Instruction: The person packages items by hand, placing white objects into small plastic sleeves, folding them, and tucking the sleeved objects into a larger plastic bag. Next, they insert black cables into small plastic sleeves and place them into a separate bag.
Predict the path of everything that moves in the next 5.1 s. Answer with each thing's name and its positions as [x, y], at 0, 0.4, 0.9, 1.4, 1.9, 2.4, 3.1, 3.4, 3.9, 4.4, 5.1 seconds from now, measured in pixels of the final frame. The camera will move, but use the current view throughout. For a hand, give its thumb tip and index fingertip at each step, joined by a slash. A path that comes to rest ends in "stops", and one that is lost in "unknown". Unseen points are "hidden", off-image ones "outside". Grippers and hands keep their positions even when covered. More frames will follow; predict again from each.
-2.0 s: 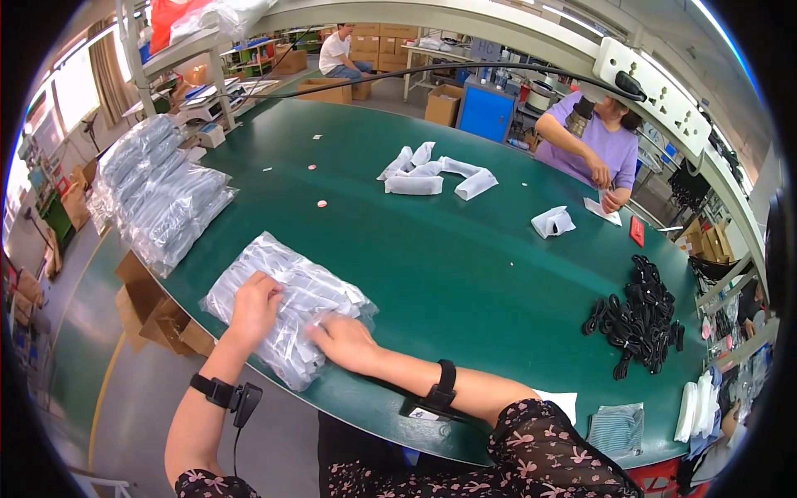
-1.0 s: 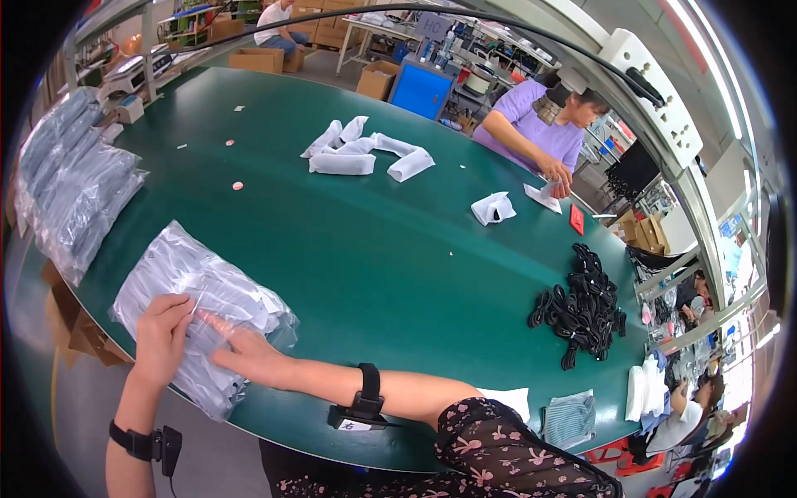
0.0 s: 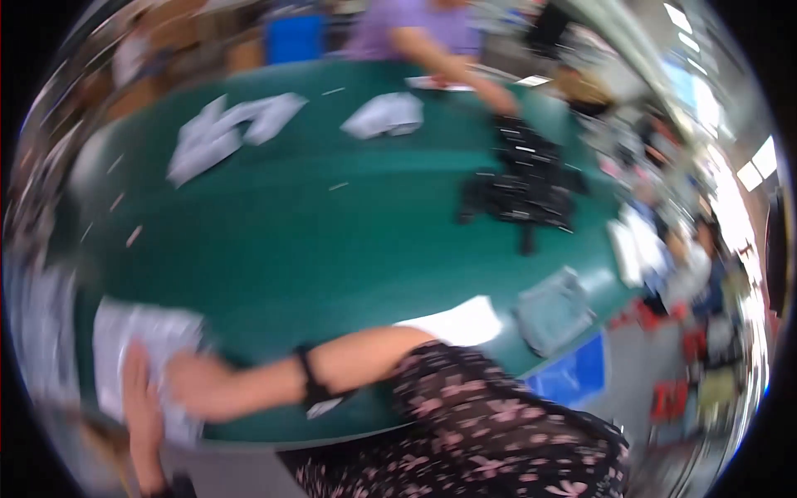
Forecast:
large clear plastic bag of sleeved items: [147, 361] [154, 361] [155, 352] [146, 343] [151, 349] [146, 346] [149, 334] [149, 337] [147, 335] [142, 338] [136, 336]
left hand: [155, 379]/[147, 346] [168, 351]/[158, 317] [209, 342]/[195, 303] [202, 352]/[209, 313] [181, 416]/[171, 418] [187, 420]/[183, 424] [185, 406]/[176, 414] [180, 397]/[166, 408] [177, 402]/[160, 386] [196, 330]/[167, 310] [186, 323]/[167, 306]
right hand: [187, 395]/[188, 389] [202, 310]/[205, 293] [217, 300]/[220, 295] [230, 333]/[241, 327] [208, 398]/[195, 401] [179, 405]/[177, 402] [185, 384]/[190, 379] [194, 359]/[197, 351] [207, 315]/[214, 309] [210, 294]/[207, 295] [194, 304]/[189, 293]

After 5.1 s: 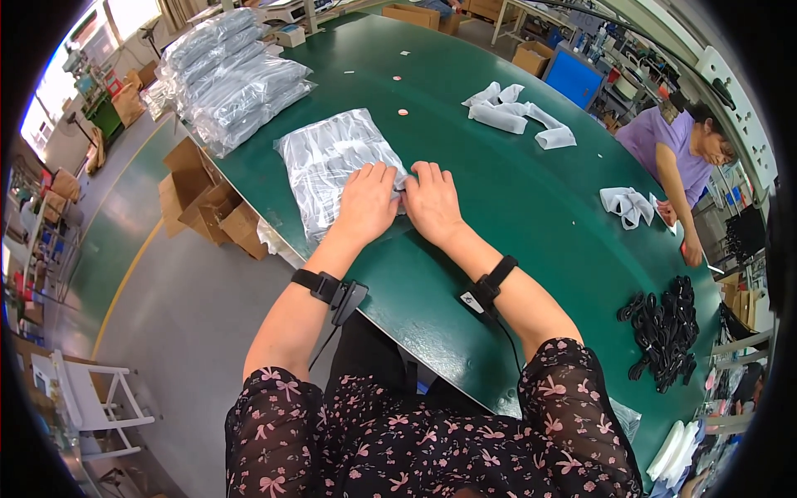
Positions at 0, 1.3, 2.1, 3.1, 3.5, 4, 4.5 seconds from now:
large clear plastic bag of sleeved items: [340, 171] [340, 170] [344, 171] [343, 166] [342, 170] [357, 178] [360, 178]
left hand: [392, 201]/[394, 177] [390, 209]/[393, 174] [394, 212]/[394, 173] [389, 206]/[398, 176] [374, 210]/[395, 174] [347, 217]/[364, 171] [329, 220]/[303, 194]
right hand: [409, 196]/[412, 186] [398, 193]/[406, 183] [416, 212]/[428, 200] [413, 223]/[420, 226] [414, 230]/[423, 233] [418, 240]/[429, 244] [427, 244]/[438, 249]

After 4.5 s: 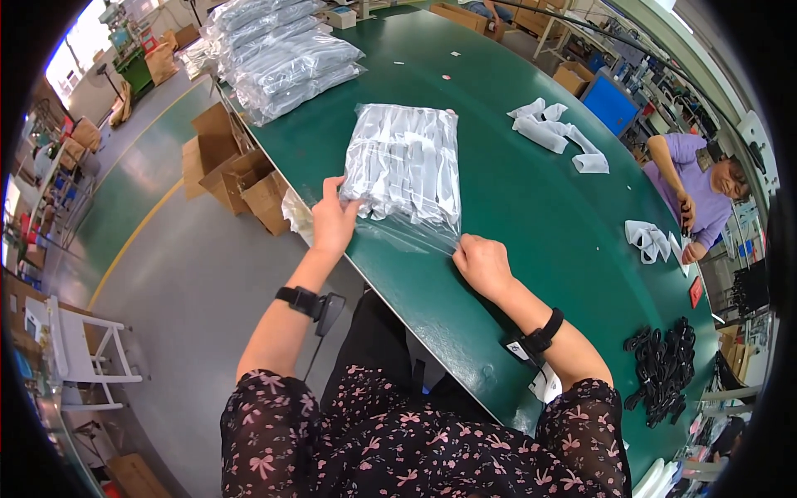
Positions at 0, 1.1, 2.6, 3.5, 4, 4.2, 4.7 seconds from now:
large clear plastic bag of sleeved items: [405, 168] [412, 168] [418, 166] [421, 162] [408, 163] [391, 119] [298, 8]
left hand: [366, 204]/[343, 174] [352, 214]/[348, 214] [357, 219]/[353, 220] [367, 207]/[372, 181] [330, 173]/[344, 176] [303, 94]/[303, 89] [242, 11]/[235, 13]
right hand: [461, 245]/[470, 252] [351, 171]/[349, 142] [380, 204]/[359, 183] [486, 210]/[483, 179] [492, 194]/[464, 166] [475, 106]/[441, 99] [315, 18]/[297, 7]

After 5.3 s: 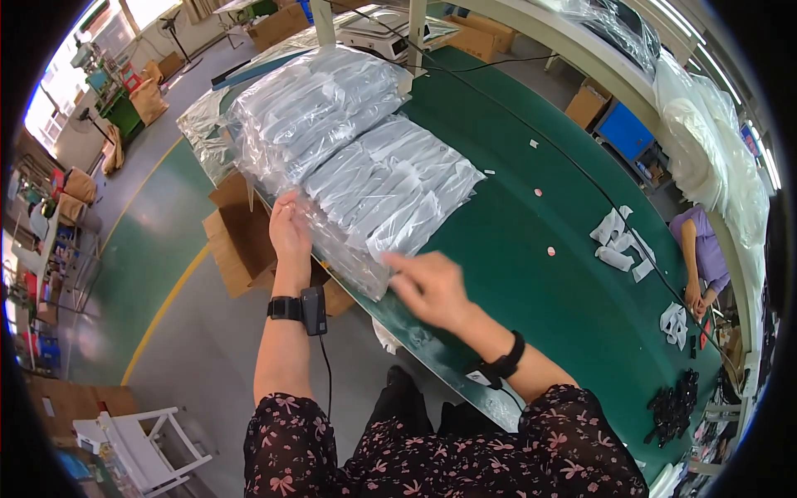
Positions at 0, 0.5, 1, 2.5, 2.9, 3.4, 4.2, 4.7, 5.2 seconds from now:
coiled black cable: hidden hidden hidden hidden [646, 396] [637, 417] [612, 444] [600, 442] [611, 441]
coiled black cable: hidden hidden hidden hidden [646, 396] [644, 417] stops
coiled black cable: hidden hidden hidden hidden [657, 404] [651, 423] stops
small white plastic sleeve: hidden [611, 445] [611, 445] [611, 445] [611, 445] [606, 441] [608, 441] [602, 432] [603, 431]
left hand: [290, 204]/[292, 195] [317, 211]/[307, 209] [418, 344]/[414, 326] [608, 448]/[612, 444] [607, 439]/[607, 437] [606, 435]/[606, 434] [615, 432]/[616, 431] [608, 434]/[610, 432] [610, 436]/[611, 434]
right hand: [412, 266]/[402, 241] [400, 182]/[435, 162] [566, 361]/[570, 352] [643, 406]/[654, 399] [646, 400]/[652, 399] [636, 430]/[639, 426] [620, 462]/[625, 457] [607, 456]/[615, 449] [614, 455]/[617, 452]

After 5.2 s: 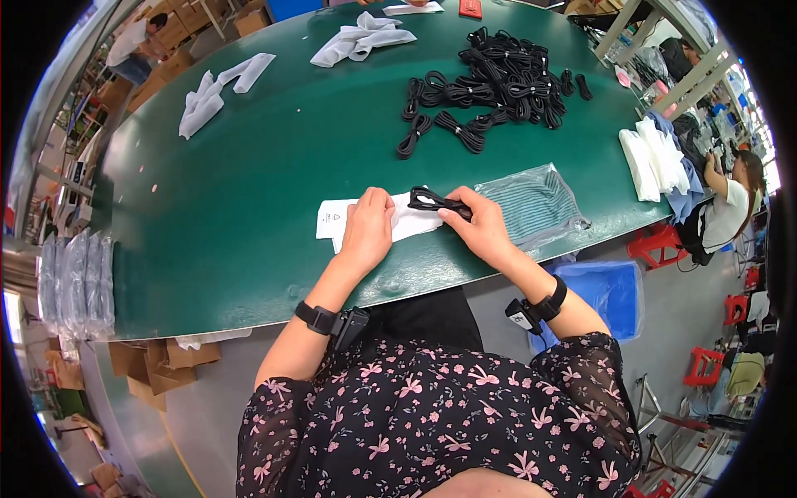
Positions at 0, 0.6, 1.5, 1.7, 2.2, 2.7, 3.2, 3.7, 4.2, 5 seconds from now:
coiled black cable: [441, 204] [417, 223] [370, 179] [324, 132] [333, 125] stops
coiled black cable: [413, 136] [413, 136] [413, 136] [413, 129] [441, 175] [451, 206] [443, 222] [408, 198] [323, 135] [300, 141]
coiled black cable: [460, 132] [460, 132] [460, 132] [460, 132] [460, 132] [460, 132] [460, 132] [460, 132] [460, 132] [439, 160]
small white plastic sleeve: [364, 217] [362, 203] [368, 179] [322, 131] [337, 121] stops
small white plastic sleeve: hidden hidden [382, 224] [382, 224] [379, 225] [379, 225] [373, 216] [360, 196] [323, 135] [300, 141]
left hand: [389, 208]/[386, 205] [389, 214]/[390, 209] [347, 156]/[345, 154] [311, 121]/[306, 114] [418, 214]/[413, 209] [416, 215]/[410, 212] [413, 214]/[410, 211] [400, 196]/[394, 190] [293, 100]/[302, 99] [421, 213]/[417, 207]
right hand: [438, 216]/[446, 206] [432, 233]/[433, 217] [400, 172]/[400, 147] [406, 145]/[410, 127] [441, 189]/[445, 164] [457, 218]/[450, 191] [445, 233]/[438, 214] [418, 205]/[418, 189] [442, 144]/[443, 125] [446, 172]/[444, 164]

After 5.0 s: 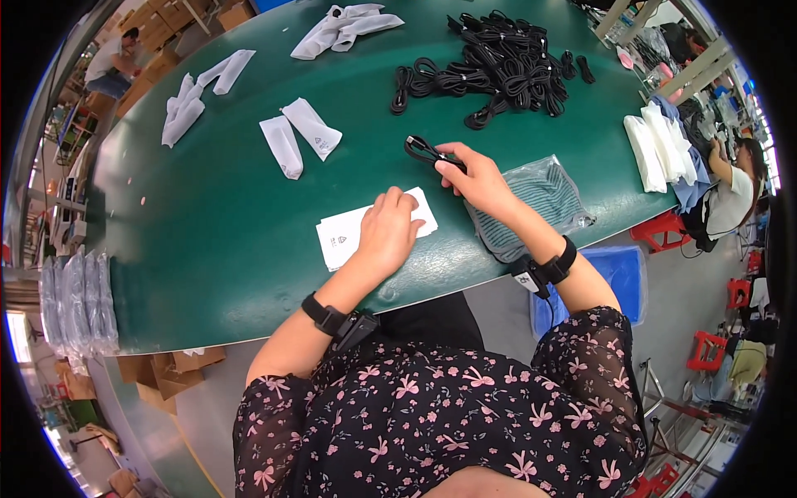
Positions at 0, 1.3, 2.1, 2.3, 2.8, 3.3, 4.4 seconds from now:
coiled black cable: [435, 156] [440, 223] [301, 140] stops
coiled black cable: [484, 115] [484, 115] [497, 111] [477, 124] [447, 202] [434, 221] [370, 183]
small white plastic sleeve: [374, 229] [375, 213] [301, 140] stops
small white plastic sleeve: hidden hidden [380, 228] [380, 228] [376, 230] [381, 223] [374, 204]
left hand: [417, 213]/[412, 207] [412, 219]/[408, 216] [370, 170]/[364, 159] [414, 220]/[412, 213] [405, 211]/[399, 211] [410, 213]/[407, 211] [352, 158]/[370, 155]
right hand: [442, 169]/[440, 159] [450, 230]/[440, 212] [478, 123]/[485, 108] [469, 138]/[480, 128] [453, 215]/[454, 192] [439, 231]/[438, 213] [382, 184]/[378, 173]

